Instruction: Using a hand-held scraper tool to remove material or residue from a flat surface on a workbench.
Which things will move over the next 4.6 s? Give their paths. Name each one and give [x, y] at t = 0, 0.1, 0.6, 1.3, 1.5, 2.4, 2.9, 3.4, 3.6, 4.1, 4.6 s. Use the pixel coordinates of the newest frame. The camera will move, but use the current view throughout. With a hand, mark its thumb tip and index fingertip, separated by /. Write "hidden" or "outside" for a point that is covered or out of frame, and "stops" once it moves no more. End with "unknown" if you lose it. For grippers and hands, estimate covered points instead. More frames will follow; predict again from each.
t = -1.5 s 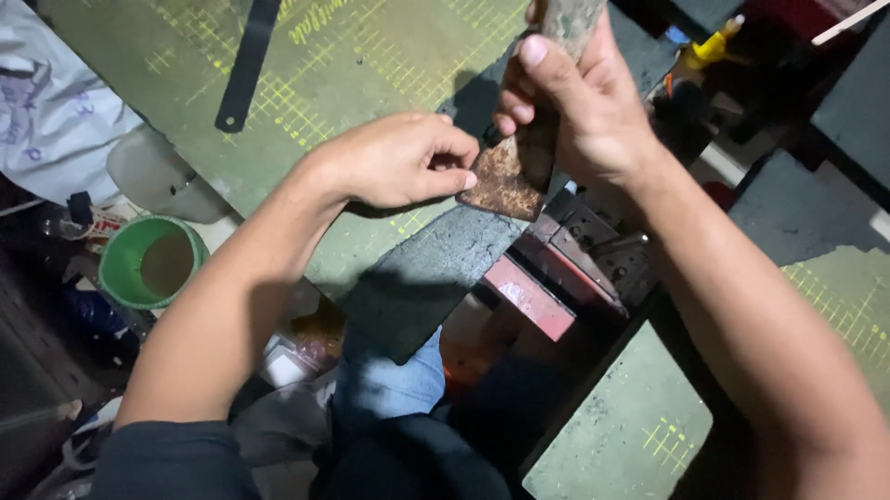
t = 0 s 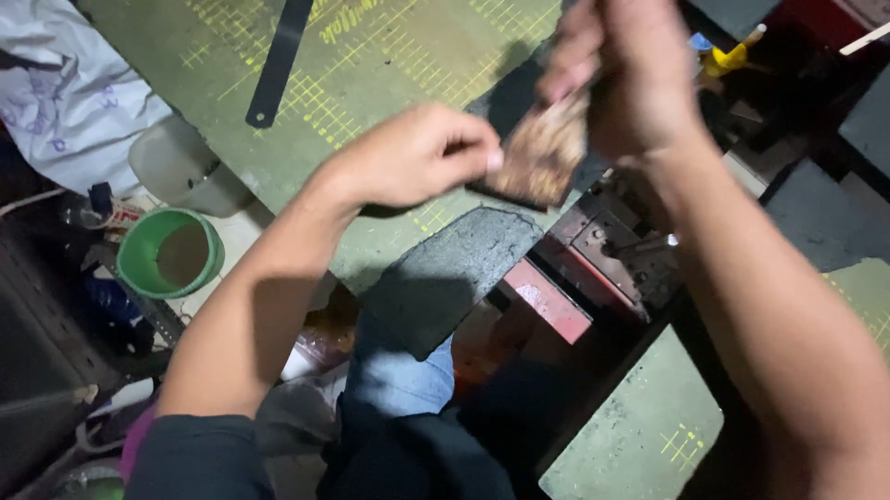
rusty metal scraper: [559, 118] [617, 76] [541, 107] [522, 123] [523, 126] [611, 94] [587, 151] [584, 151] [586, 132] [569, 148] [570, 149]
left hand: [494, 159]/[466, 179] [482, 139]/[493, 142] [492, 169]/[493, 150] [491, 168]/[475, 184] [492, 171]/[475, 183] [493, 161]/[508, 137] [542, 179]/[527, 182] [536, 182]/[513, 183] [536, 163]/[523, 168] [527, 178]/[503, 177] [526, 180]/[506, 179]
right hand: outside/[577, 25] outside/[604, 18] outside/[526, 9] outside/[520, 37] outside/[517, 37] outside [667, 20]/[631, 38] [665, 14]/[614, 37] [680, 1]/[637, 28] [650, 21]/[602, 36] [652, 25]/[607, 39]

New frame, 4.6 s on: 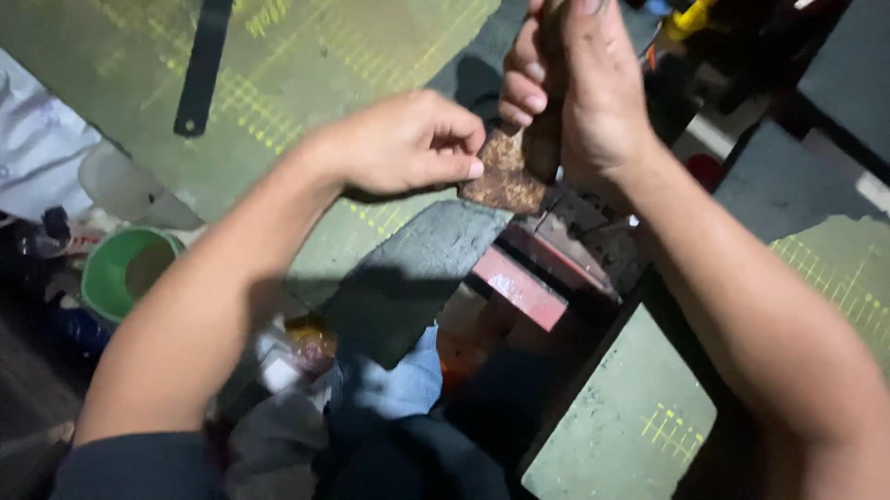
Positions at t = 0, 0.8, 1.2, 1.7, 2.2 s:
rusty metal scraper: [521, 139] [578, 117] [575, 147] [577, 156] [575, 154]
left hand: [483, 174]/[463, 175] [509, 150]/[503, 159] [515, 168]/[521, 167] [510, 174]/[507, 180] [510, 175]/[505, 182]
right hand: [584, 2]/[544, 20] outside [619, 41]/[640, 39] [608, 63]/[646, 64] [603, 57]/[636, 62]

